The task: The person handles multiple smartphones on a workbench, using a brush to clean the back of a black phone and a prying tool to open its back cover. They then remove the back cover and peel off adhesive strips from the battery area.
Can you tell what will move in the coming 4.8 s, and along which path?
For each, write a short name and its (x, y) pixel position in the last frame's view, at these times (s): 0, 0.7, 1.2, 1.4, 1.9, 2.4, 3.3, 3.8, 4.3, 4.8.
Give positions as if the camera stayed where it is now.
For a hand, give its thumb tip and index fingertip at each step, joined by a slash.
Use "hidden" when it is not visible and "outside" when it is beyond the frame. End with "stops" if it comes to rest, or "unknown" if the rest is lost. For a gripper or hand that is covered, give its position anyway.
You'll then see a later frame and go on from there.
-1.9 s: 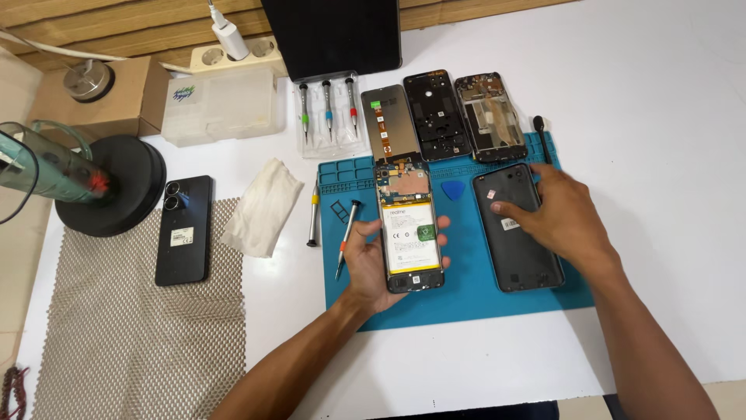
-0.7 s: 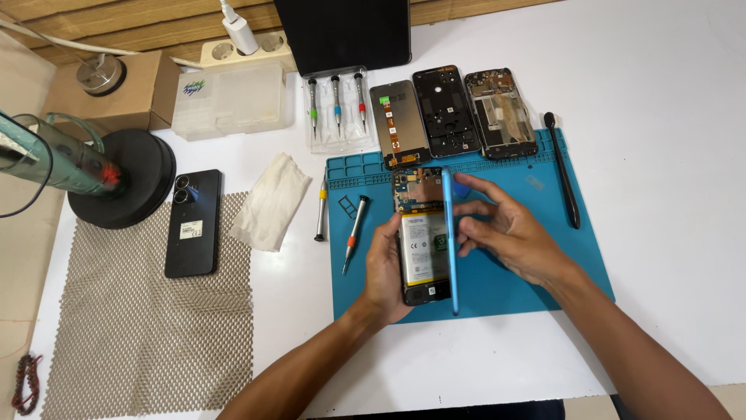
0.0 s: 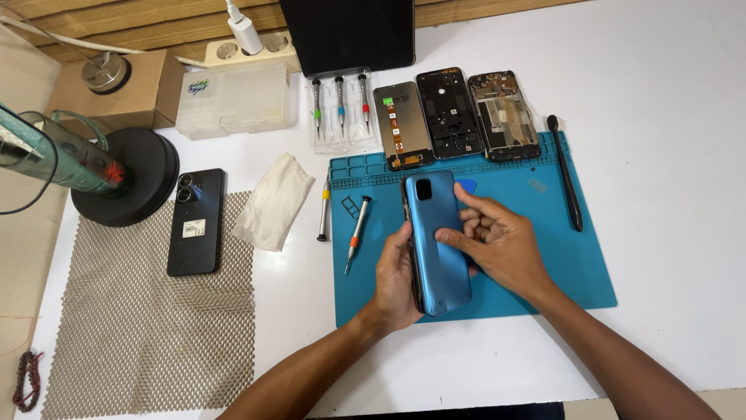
smartphone with blue back: (427, 245) (439, 226) (446, 232) (434, 251) (445, 257) (429, 212) (430, 194) (438, 198) (425, 226) (434, 227)
blue phone back cover: (439, 243) (436, 226) hidden hidden hidden hidden hidden hidden (425, 226) (434, 227)
left hand: (406, 224)/(457, 223) (439, 276)/(434, 196) (457, 274)/(431, 204) (428, 241)/(431, 209) (438, 255)/(439, 237) (409, 222)/(416, 199) (419, 245)/(403, 185) (427, 247)/(416, 197) (418, 260)/(451, 241) (434, 249)/(444, 241)
right hand: (445, 239)/(455, 187) (461, 225)/(448, 213) (480, 213)/(486, 250) (482, 208)/(481, 243) (467, 218)/(455, 209) (443, 247)/(463, 272) (455, 245)/(473, 278) (461, 229)/(447, 222) (449, 253)/(436, 221) (451, 240)/(440, 228)

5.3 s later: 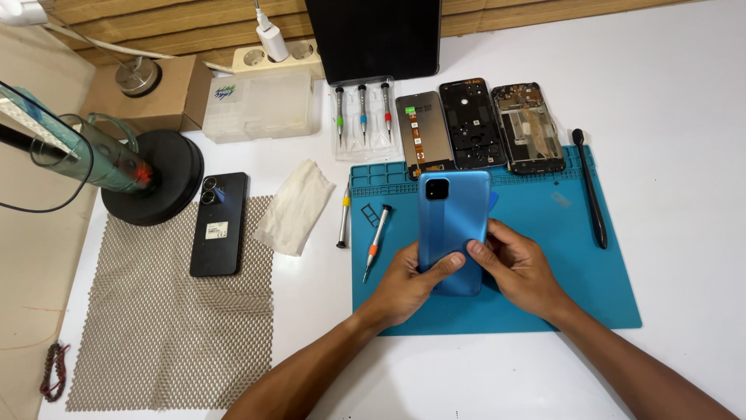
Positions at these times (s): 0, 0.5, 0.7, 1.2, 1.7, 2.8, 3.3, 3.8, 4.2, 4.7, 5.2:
smartphone with blue back: (452, 233) (454, 233) (453, 234) (452, 232) (452, 232) (477, 220) (481, 213) (475, 202) (473, 206) (470, 207) (387, 155)
left hand: (457, 258)/(465, 250) (458, 259)/(468, 250) (459, 258)/(466, 251) (457, 255)/(465, 250) (456, 255)/(464, 251) (465, 272)/(451, 207) (470, 279)/(451, 215) (465, 261)/(447, 210) (459, 251)/(444, 207) (457, 255)/(441, 208) (371, 187)/(366, 173)
right hand: (472, 248)/(460, 228) (474, 248)/(461, 228) (473, 248)/(461, 228) (471, 246)/(460, 229) (471, 246)/(460, 231) (498, 226)/(483, 201) (500, 220)/(487, 199) (483, 228)/(480, 213) (485, 226)/(480, 217) (482, 228)/(476, 211) (461, 255)/(452, 214)

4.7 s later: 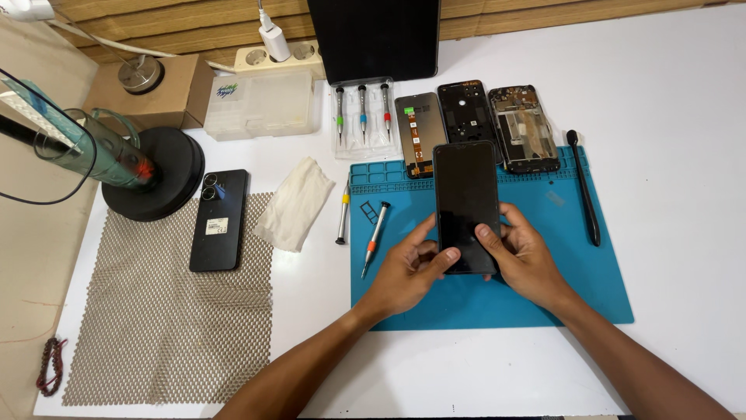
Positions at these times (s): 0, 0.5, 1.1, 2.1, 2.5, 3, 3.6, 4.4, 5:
smartphone with blue back: (467, 208) (388, 155) (350, 152) (346, 145) stops
black smartphone with white sticker: (219, 220) (219, 220) (219, 220) (219, 220) (232, 209) (231, 204) (398, 170) (447, 207) (470, 234)
left hand: (455, 254)/(439, 208) (371, 186)/(365, 173) (325, 182)/(319, 175) (255, 224)/(231, 209) (187, 274)/(153, 269) (163, 265)/(159, 249) (368, 260)/(346, 204) (439, 250)/(427, 191) (450, 284)/(437, 203)
right hand: (480, 228)/(474, 212) (458, 255)/(450, 214) (404, 247)/(395, 219) (281, 258)/(269, 222) (207, 262)/(207, 241) (216, 250)/(217, 229) (371, 219)/(377, 178) (450, 221)/(458, 201) (494, 221)/(498, 202)

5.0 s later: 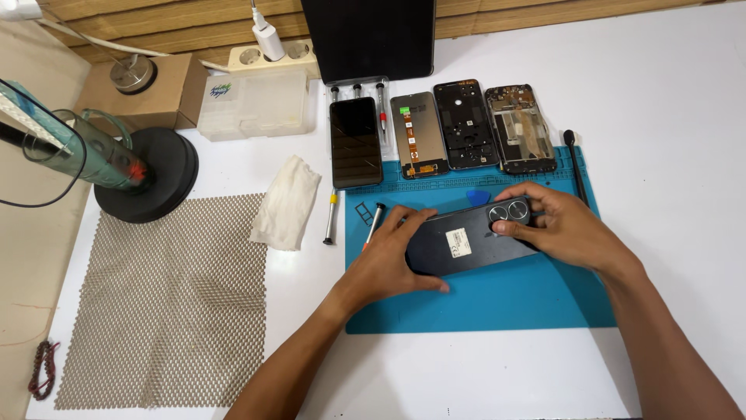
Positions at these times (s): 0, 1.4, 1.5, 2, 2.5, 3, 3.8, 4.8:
black smartphone with white sticker: (469, 237) (468, 239) (468, 242) (467, 249) (470, 250) (470, 239) (463, 218) (461, 242)
black cleaning brush: (577, 175) (552, 207) (552, 219) (523, 237) (538, 230) (565, 203) (556, 278) (590, 189)
left hand: (447, 295)/(433, 211) (441, 279)/(428, 215) (440, 280)/(429, 217) (447, 288)/(438, 224) (450, 290)/(440, 225) (444, 277)/(431, 220) (439, 225)/(420, 235) (444, 280)/(431, 217)
right hand: (491, 230)/(496, 210) (554, 221)/(554, 215) (555, 231)/(554, 221) (533, 249)/(526, 242) (542, 237)/(526, 224) (574, 210)/(564, 202) (513, 262)/(535, 265) (573, 190)/(577, 186)

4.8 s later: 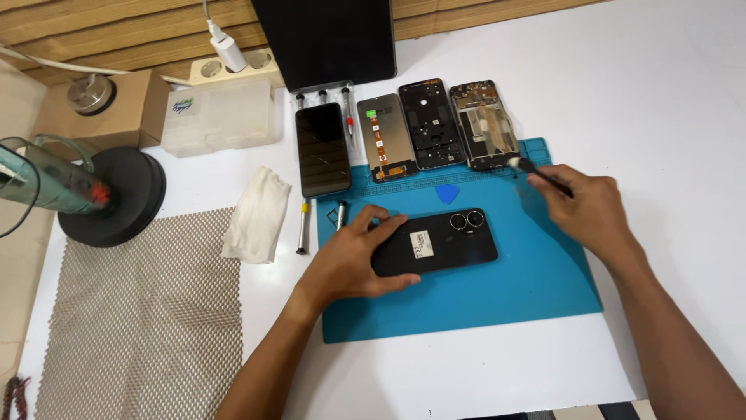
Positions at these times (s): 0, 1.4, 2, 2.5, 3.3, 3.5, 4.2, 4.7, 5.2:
black smartphone with white sticker: (436, 243) (439, 243) (438, 242) (438, 241) (439, 243) (439, 243) (440, 243) (432, 244) (420, 246)
black cleaning brush: (552, 182) (521, 227) (515, 237) (500, 214) (528, 212) (534, 217) (515, 255) (460, 268) (418, 262)
left hand: (414, 284)/(400, 222) (420, 285)/(405, 222) (419, 285)/(406, 221) (420, 284)/(405, 220) (420, 286)/(407, 222) (421, 286)/(406, 221) (420, 288)/(406, 221) (387, 298)/(387, 199) (390, 304)/(361, 183)
right hand: (535, 184)/(540, 180) (523, 233)/(532, 243) (518, 241)/(528, 254) (498, 217)/(508, 223) (528, 219)/(538, 236) (533, 224)/(545, 237) (515, 262)/(532, 279) (466, 276)/(487, 285) (423, 267)/(440, 271)

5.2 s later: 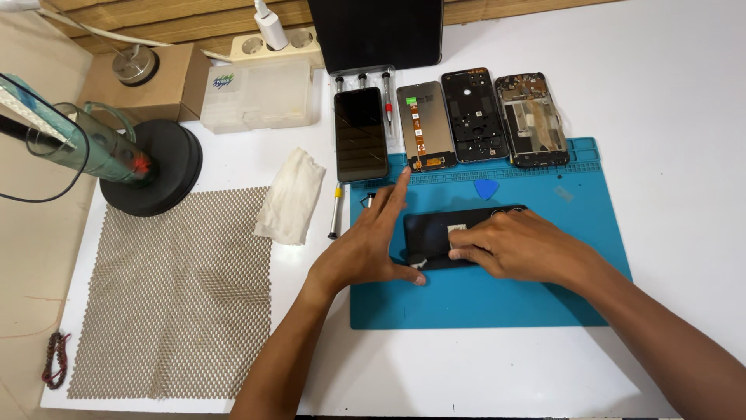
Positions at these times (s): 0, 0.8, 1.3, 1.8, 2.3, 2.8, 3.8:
black smartphone with white sticker: (455, 237) (462, 237) (469, 236) stops
black cleaning brush: (452, 253) (458, 216) (492, 215) (514, 218) (518, 217) (568, 207) (552, 220)
screwdriver with orange band: (371, 201) (356, 201) (373, 221) stops
left hand: (422, 292)/(403, 169) (434, 281)/(412, 195) (448, 244)/(433, 224) (457, 233)/(447, 217) (430, 204)/(424, 207) (377, 183)/(369, 200) (425, 211)/(408, 226)
right hand: (458, 259)/(475, 263) (459, 223)/(471, 226) (489, 224)/(498, 228) (509, 224)/(519, 236) (514, 220)/(524, 232) (567, 214)/(584, 229) (558, 228)/(571, 238)

